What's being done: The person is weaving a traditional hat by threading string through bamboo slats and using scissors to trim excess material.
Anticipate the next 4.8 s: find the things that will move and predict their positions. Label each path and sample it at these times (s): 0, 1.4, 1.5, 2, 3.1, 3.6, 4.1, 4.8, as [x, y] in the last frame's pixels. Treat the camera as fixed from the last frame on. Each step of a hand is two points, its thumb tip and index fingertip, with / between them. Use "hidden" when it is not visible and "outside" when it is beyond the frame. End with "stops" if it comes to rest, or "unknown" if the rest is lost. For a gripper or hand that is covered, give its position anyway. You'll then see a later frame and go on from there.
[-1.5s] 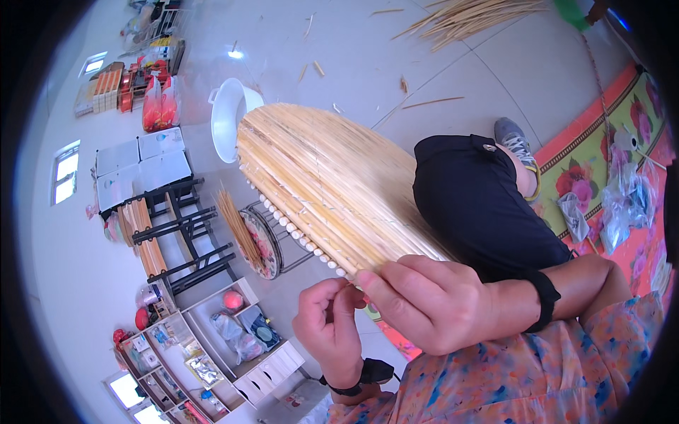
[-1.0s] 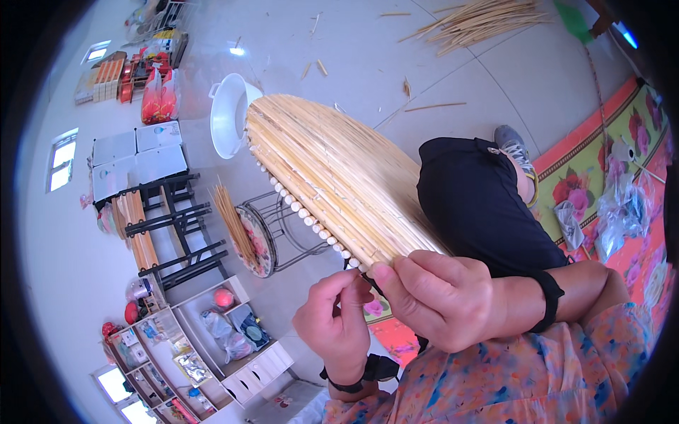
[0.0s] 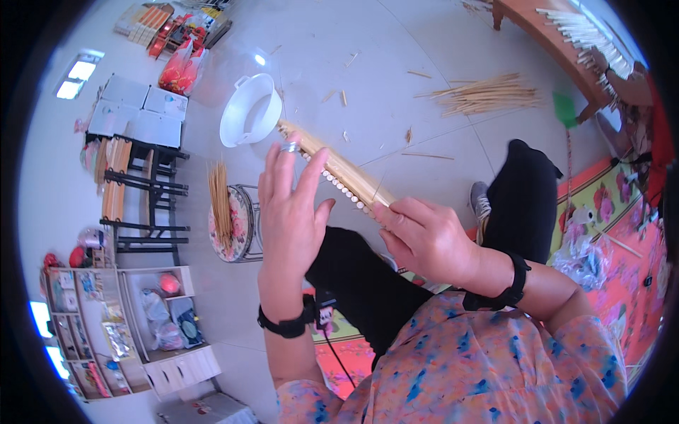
round woven stalk disc: [337, 170] [403, 163] [403, 163] [409, 166] [421, 162] [417, 175] [402, 174] [396, 173]
dark-handled pliers: hidden hidden hidden hidden [376, 299] [376, 299] [378, 287] [384, 240]
left hand: [328, 200]/[322, 152] [469, 221]/[431, 177] [474, 223]/[436, 178] [463, 253]/[441, 209] [384, 314]/[386, 325] [376, 305]/[368, 307] [375, 289]/[379, 292] [399, 266]/[393, 238]
right hand: [391, 227]/[378, 206] [437, 140]/[437, 142] [440, 143]/[439, 142] [456, 177]/[449, 146] [477, 140]/[475, 118] [470, 167]/[467, 142] [436, 194]/[439, 146] [423, 190]/[428, 148]

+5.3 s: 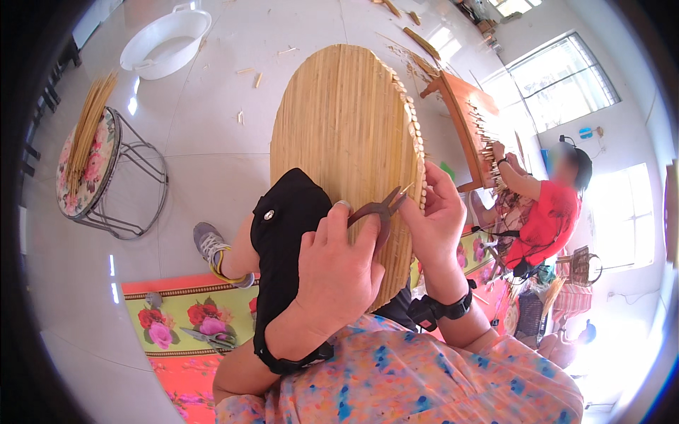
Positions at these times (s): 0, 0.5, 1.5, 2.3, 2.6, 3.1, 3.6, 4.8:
dark-handled pliers: [380, 215] [386, 211] [314, 224] [189, 244] [217, 304] [227, 311] stops
needle with white string: [405, 190] [408, 193] [323, 202] [356, 256] [350, 246] [396, 230] [359, 229] [187, 153]
left hand: [366, 261]/[366, 218] [370, 259]/[373, 218] [300, 257]/[311, 249] [201, 262]/[200, 252] [221, 305]/[217, 305] [240, 231]/[238, 213] [372, 232]/[378, 220] [147, 140]/[163, 132]
right hand: [399, 192]/[416, 160] [400, 194]/[417, 162] [390, 195]/[406, 167] [375, 242]/[382, 238] [375, 236]/[381, 233] [417, 224]/[423, 220] [406, 224]/[416, 206] [386, 193]/[394, 185]

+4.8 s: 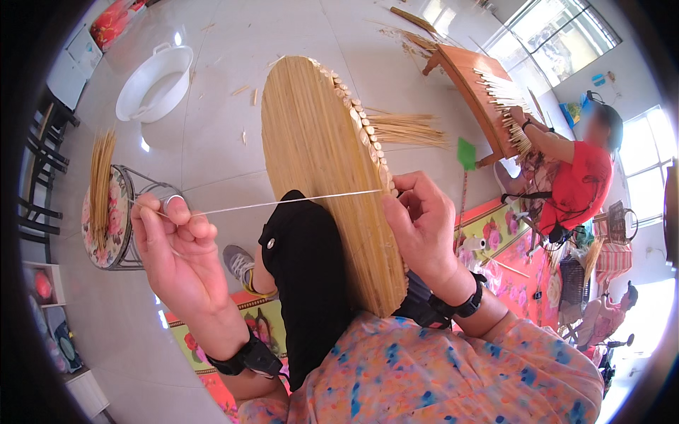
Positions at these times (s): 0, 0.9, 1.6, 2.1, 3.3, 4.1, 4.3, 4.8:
round woven stalk disc: [334, 178] [331, 171] [326, 180] [341, 177] [338, 176] [338, 174] [337, 176] [299, 186]
needle with white string: [175, 215] [346, 205] [369, 242] [379, 236] [382, 238] [382, 242] [376, 243] [319, 276]
left hand: [141, 213]/[151, 202] [330, 219]/[335, 204] [346, 269]/[353, 247] [355, 267]/[361, 242] [359, 264]/[367, 245] [363, 275]/[373, 253] [355, 277]/[364, 251] [306, 291]/[310, 275]
right hand: [380, 200]/[389, 189] [383, 204]/[396, 179] [383, 244]/[394, 217] [393, 234]/[406, 200] [391, 238]/[403, 206] [385, 244]/[398, 209] [376, 245]/[391, 209] [342, 281]/[350, 231]

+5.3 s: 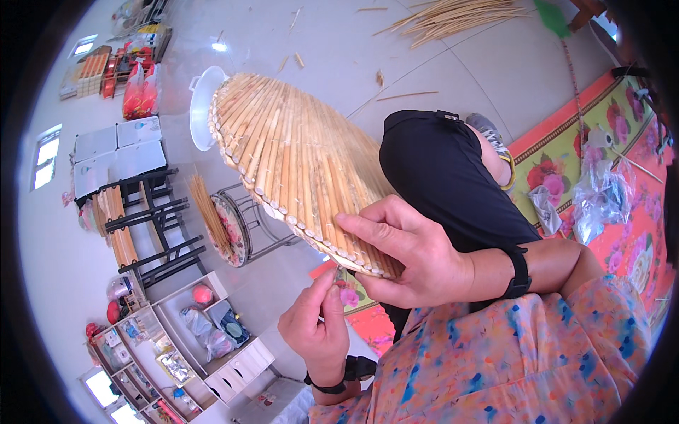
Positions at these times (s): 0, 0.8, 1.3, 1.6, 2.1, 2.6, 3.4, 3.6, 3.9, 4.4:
round woven stalk disc: [310, 170] [301, 175] [300, 171] [301, 171] [301, 173] [301, 177] [356, 157] [338, 130] [314, 129] [301, 219]
needle with white string: [338, 271] [349, 272] [351, 267] [353, 267] [350, 263] [350, 254] hidden hidden hidden hidden
left hand: [330, 286]/[327, 268] [342, 288]/[336, 271] [343, 277]/[336, 264] [343, 271]/[338, 259] [345, 271]/[341, 261] [344, 254]/[337, 256] [437, 244]/[371, 205] [406, 211]/[352, 181] [281, 205]/[256, 195] [256, 213]/[243, 204]
right hand: [365, 276]/[341, 218] [371, 273]/[344, 227] [372, 267]/[344, 221] [371, 274]/[344, 222] [370, 270]/[345, 222] [377, 262]/[347, 220] [384, 177]/[372, 117] [378, 178]/[357, 128] [421, 135]/[396, 106] [383, 237]/[352, 219]

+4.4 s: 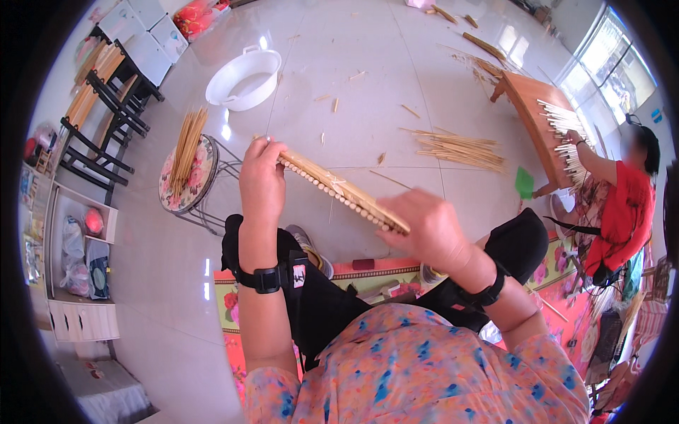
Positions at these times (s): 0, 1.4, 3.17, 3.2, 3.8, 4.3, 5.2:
round woven stalk disc: [331, 185] [372, 161] [377, 153] [377, 152] [383, 151] [383, 151] [380, 167]
needle with white string: hidden [368, 216] [331, 199] [338, 210] [343, 235] [299, 215] [313, 204]
left hand: [278, 162]/[283, 146] [358, 193]/[357, 202] [339, 206]/[333, 203] [347, 213]/[337, 206] [343, 238]/[341, 237] [299, 216]/[296, 227] [302, 194]/[305, 190]
right hand: [387, 228]/[387, 198] [391, 221]/[399, 190] [384, 234]/[397, 204] [383, 234]/[396, 204] [375, 237]/[392, 214] [374, 239]/[394, 213] [395, 216]/[409, 201]

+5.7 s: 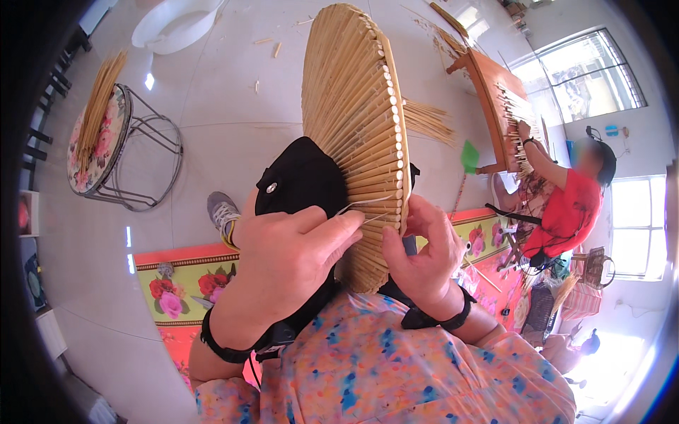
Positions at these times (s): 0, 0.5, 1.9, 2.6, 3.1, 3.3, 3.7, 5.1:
round woven stalk disc: [359, 143] [359, 140] [359, 142] [367, 119] [363, 118] [357, 120] [365, 140] [367, 121]
needle with white string: [371, 218] [376, 209] [361, 210] [311, 220] [318, 228] [337, 226] [376, 205] [343, 212]
left hand: [345, 236]/[352, 216] [341, 224]/[353, 207] [330, 218]/[341, 205] [298, 228]/[310, 214] [302, 240]/[319, 218] [315, 241]/[346, 210] [334, 236]/[372, 206] [315, 224]/[345, 206]
right hand: [381, 225]/[406, 196] [387, 228]/[409, 196] [371, 235]/[398, 196] [353, 251]/[380, 219] [353, 254]/[381, 222] [357, 248]/[387, 218] [375, 238]/[400, 213] [365, 238]/[393, 214]

